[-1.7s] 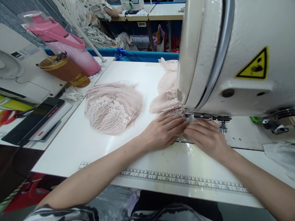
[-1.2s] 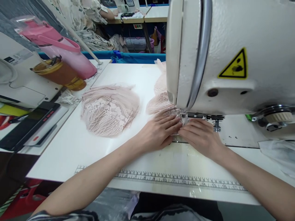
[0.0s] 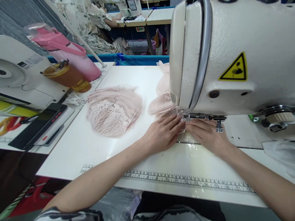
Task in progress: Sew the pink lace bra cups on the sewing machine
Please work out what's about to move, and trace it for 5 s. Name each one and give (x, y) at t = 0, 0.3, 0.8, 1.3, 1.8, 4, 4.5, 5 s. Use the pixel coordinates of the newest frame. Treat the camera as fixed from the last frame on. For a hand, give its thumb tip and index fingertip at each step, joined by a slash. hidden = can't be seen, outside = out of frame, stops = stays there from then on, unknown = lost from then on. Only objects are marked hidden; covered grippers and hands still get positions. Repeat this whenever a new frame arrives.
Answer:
pink lace bra cup: (165, 107) (164, 106) (164, 106) (164, 107) (164, 106) (165, 99) (159, 93) (159, 93)
pink lace bra cup: (114, 112) (114, 112) (114, 112) (114, 112) (114, 112) (114, 112) (114, 111) (180, 141)
left hand: (178, 134)/(185, 123) (179, 134)/(186, 123) (180, 132)/(186, 121) (176, 133)/(183, 125) (176, 130)/(182, 122) (167, 103)/(169, 97) (118, 123)/(121, 113) (196, 175)/(195, 164)

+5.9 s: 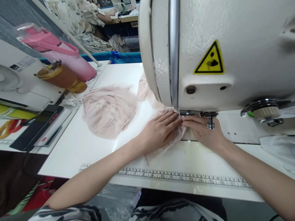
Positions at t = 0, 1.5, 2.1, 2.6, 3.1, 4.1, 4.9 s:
pink lace bra cup: (167, 128) (165, 126) (168, 124) (169, 123) (164, 123) (164, 123) (163, 120)
left hand: (176, 130)/(182, 120) (170, 171)/(169, 142) (173, 144)/(164, 134) (170, 125)/(166, 135) (173, 134)/(182, 123) (172, 134)/(181, 123) (166, 130)/(178, 120)

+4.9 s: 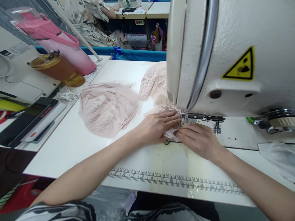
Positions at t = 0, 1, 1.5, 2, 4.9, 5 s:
left hand: (168, 131)/(180, 122) (173, 133)/(180, 121) (175, 133)/(181, 120) (173, 133)/(180, 125) (174, 129)/(177, 127) (173, 128)/(177, 122)

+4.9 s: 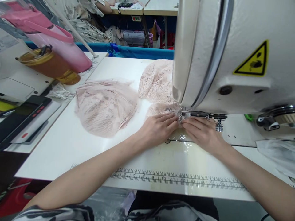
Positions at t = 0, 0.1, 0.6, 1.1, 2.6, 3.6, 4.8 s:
left hand: (175, 127)/(178, 126) (173, 126)/(178, 120) (181, 137)/(173, 137) (178, 136)/(171, 141) (174, 139)/(183, 121) (177, 138)/(186, 123) (174, 126)/(177, 124)
right hand: (188, 126)/(182, 128) (187, 127)/(182, 130) (185, 138)/(184, 141) (183, 143)/(181, 147) (183, 139)/(178, 141) (195, 130)/(188, 132) (188, 130)/(180, 131)

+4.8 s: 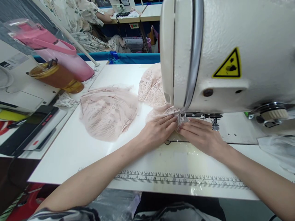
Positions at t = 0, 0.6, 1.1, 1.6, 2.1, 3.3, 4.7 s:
left hand: (173, 128)/(176, 125) (172, 126)/(178, 121) (178, 132)/(182, 122) (178, 132)/(182, 122) (178, 130)/(180, 120) (178, 130)/(178, 117) (177, 130)/(167, 134)
right hand: (187, 130)/(180, 131) (189, 127)/(183, 129) (191, 124)/(186, 124) (190, 122)/(187, 122) (185, 129)/(180, 125) (188, 123)/(190, 124) (190, 124)/(200, 133)

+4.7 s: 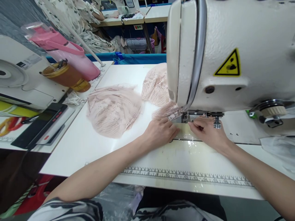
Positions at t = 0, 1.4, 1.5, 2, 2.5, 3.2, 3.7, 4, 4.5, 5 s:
left hand: (179, 129)/(169, 132) (179, 128)/(169, 133) (179, 128)/(169, 133) (178, 128)/(169, 133) (179, 128)/(168, 133) (174, 127)/(170, 136) (171, 128)/(170, 137) (172, 129)/(168, 136) (180, 133)/(164, 134) (178, 126)/(166, 131)
right hand: (192, 122)/(202, 132) (192, 122)/(202, 133) (192, 123)/(202, 133) (191, 123)/(203, 131) (192, 124)/(204, 131) (197, 125)/(207, 128) (198, 124)/(208, 128) (201, 121)/(212, 127) (197, 121)/(209, 128) (197, 119)/(208, 128)

